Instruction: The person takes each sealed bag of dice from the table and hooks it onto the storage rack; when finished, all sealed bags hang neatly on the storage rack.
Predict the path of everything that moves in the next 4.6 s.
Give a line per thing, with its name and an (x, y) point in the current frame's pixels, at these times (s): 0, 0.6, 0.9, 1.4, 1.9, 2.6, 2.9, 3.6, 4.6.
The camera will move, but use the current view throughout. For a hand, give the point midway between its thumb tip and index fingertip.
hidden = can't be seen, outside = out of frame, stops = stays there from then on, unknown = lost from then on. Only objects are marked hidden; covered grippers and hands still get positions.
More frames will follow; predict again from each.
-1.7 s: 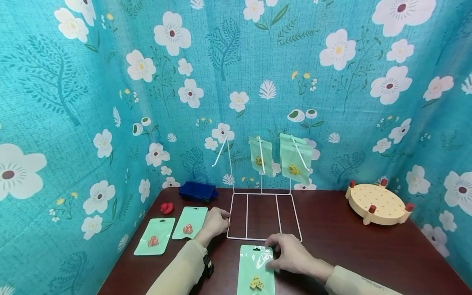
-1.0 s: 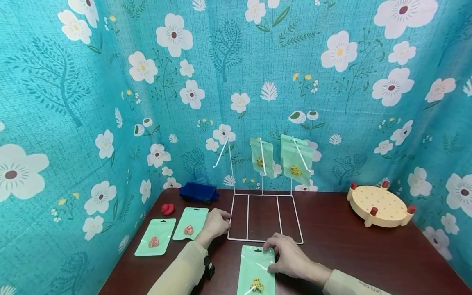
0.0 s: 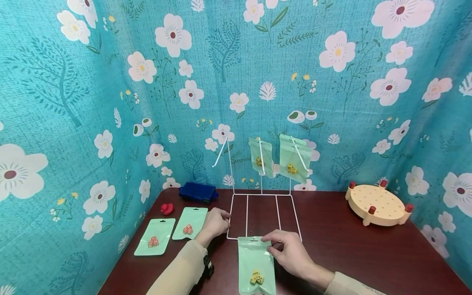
green bag of yellow dice: (257, 265) (258, 257) (263, 249) (265, 236) (266, 222) (267, 199) (266, 195) (264, 189) (261, 176)
right hand: (269, 246) (271, 241) (275, 236) (279, 224) (282, 210) (285, 186) (282, 181) (280, 175) (276, 162)

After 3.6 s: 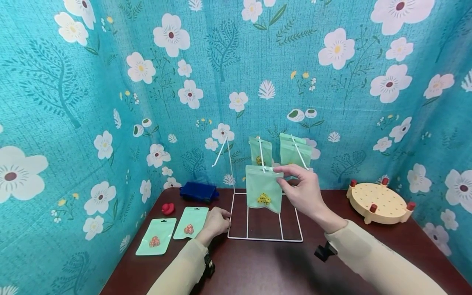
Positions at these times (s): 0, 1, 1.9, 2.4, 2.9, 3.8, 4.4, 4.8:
green bag of yellow dice: (264, 188) (261, 175) (259, 167) (258, 166) (259, 165) (263, 163) stops
left hand: (234, 220) (234, 220) (234, 220) (234, 219) (234, 220) (229, 219) (175, 216) (163, 224)
right hand: (279, 175) (275, 162) (272, 154) (271, 153) (271, 154) (297, 211) (303, 224) (302, 223)

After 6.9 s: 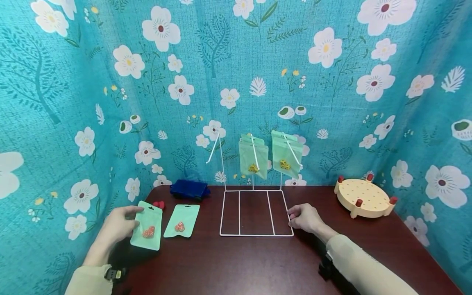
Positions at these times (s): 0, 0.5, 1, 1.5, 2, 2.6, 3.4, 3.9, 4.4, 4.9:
green bag of red dice: (147, 225) (155, 215) (173, 207) (188, 205) (200, 199) (206, 188) (210, 176) (214, 166) (218, 158) (218, 155)
left hand: (143, 217) (150, 207) (168, 200) (184, 197) (191, 193) (196, 182) (203, 170) (209, 161) (212, 154) (214, 151)

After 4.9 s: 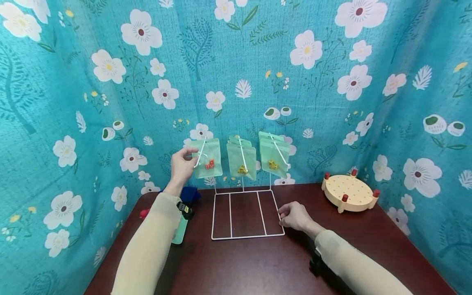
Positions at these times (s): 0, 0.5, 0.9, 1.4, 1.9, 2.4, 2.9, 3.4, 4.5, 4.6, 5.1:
green bag of red dice: (180, 229) (180, 229) (180, 229) (180, 229) (172, 230) (173, 231) (175, 230) (179, 228) (187, 227) (188, 228) (190, 239)
left hand: (201, 154) (202, 154) (193, 175) (181, 215) (175, 221) (173, 222) (169, 221) (173, 216) (179, 204) stops

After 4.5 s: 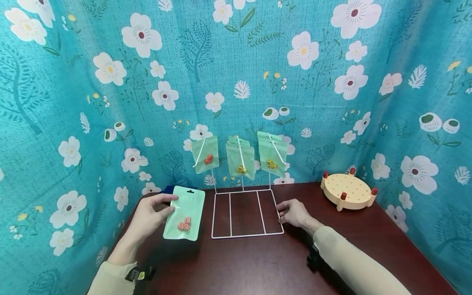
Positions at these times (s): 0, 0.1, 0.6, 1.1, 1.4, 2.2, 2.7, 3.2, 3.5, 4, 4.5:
green bag of red dice: (184, 213) (184, 212) (185, 211) (190, 209) (191, 202) (192, 191) (193, 190) (198, 183) (199, 177) (202, 168) (206, 163)
left hand: (179, 203) (179, 202) (179, 201) (182, 200) (182, 193) (182, 182) (184, 181) (189, 175) (191, 170) (196, 161) (198, 158)

